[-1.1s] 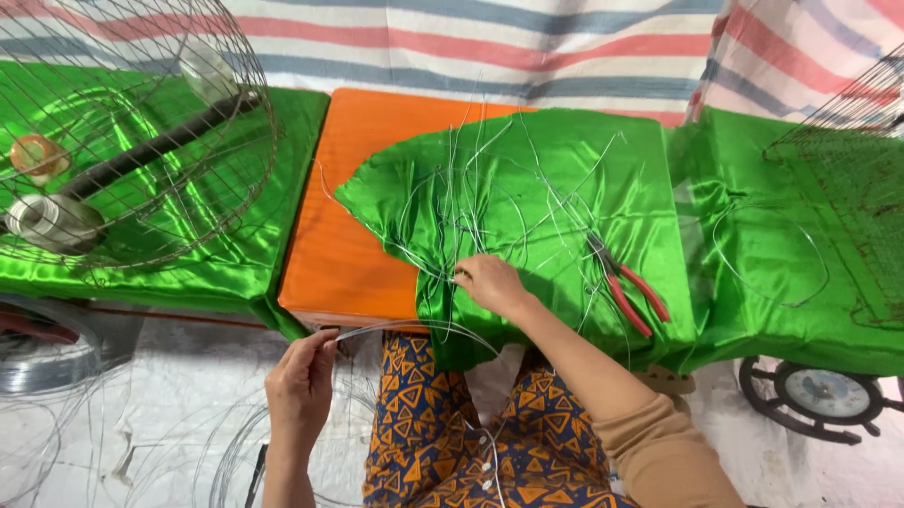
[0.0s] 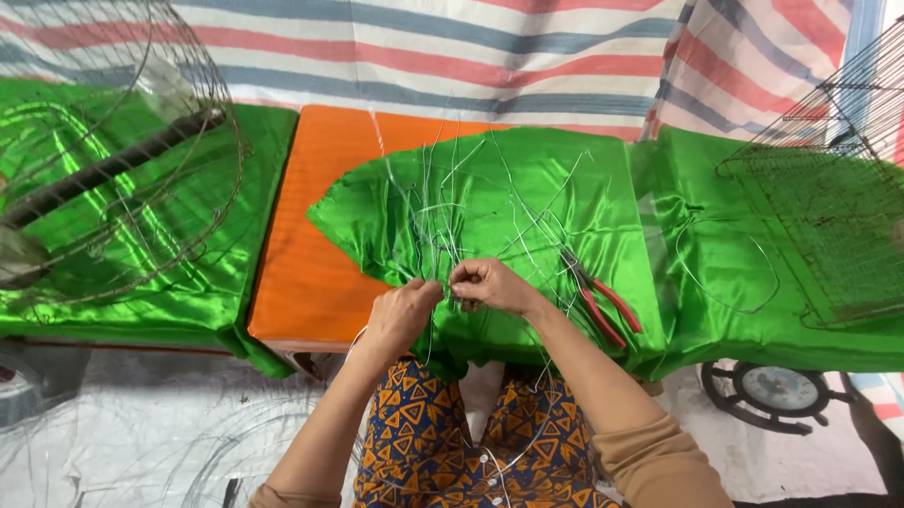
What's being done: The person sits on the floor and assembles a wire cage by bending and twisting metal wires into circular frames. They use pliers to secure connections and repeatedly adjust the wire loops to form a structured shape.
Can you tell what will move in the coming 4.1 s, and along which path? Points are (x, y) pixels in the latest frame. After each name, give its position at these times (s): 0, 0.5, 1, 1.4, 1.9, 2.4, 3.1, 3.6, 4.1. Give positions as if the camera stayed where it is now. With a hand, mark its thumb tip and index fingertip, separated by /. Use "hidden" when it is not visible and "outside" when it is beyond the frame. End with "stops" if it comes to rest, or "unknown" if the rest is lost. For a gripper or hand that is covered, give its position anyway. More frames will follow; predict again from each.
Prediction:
coiled loop of silver wire: (424, 308) (433, 295) (437, 297) (328, 237) (344, 240) (393, 230) stops
long thin silver wire strand: hidden hidden (471, 277) (495, 259) (520, 228) (499, 249) (493, 274) (492, 372) (483, 377)
left hand: (440, 295)/(434, 295) (438, 297)/(433, 290) (435, 300)/(432, 293) (202, 272)/(224, 277) (253, 249)/(256, 246) (499, 264)/(501, 234) (463, 292)/(448, 311) (350, 308)/(341, 346) (307, 320)/(312, 352)
right hand: (451, 290)/(449, 284) (454, 285)/(453, 279) (461, 284)/(462, 273) (496, 253)/(501, 254) (532, 222)/(538, 214) (503, 247)/(506, 239) (531, 265)/(526, 251) (658, 343)/(651, 341) (639, 279)/(638, 272)

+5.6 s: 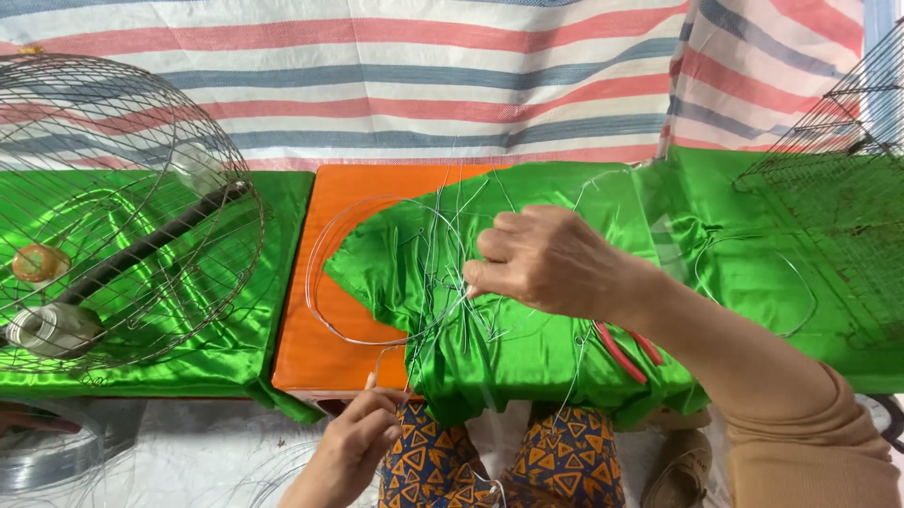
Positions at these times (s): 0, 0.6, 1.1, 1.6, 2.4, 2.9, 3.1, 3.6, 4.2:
long thin silver wire strand: (469, 332) (482, 321) (437, 326) (487, 354) (470, 324) (459, 305) (453, 305) (459, 303) (440, 309)
left hand: (398, 432)/(390, 441) (378, 429)/(376, 450) (420, 441)/(418, 448) (348, 409)/(370, 414) (398, 340)/(418, 338) (444, 341)/(445, 345) (452, 353)/(442, 333) (418, 335)/(431, 335) (409, 351)/(413, 341)
right hand: (461, 291)/(493, 277) (483, 286)/(502, 289) (444, 309)/(461, 292) (600, 263)/(603, 261) (743, 233)/(736, 233) (496, 284)/(501, 281) (479, 311)/(480, 300) (472, 349)/(471, 352) (555, 290)/(552, 319)

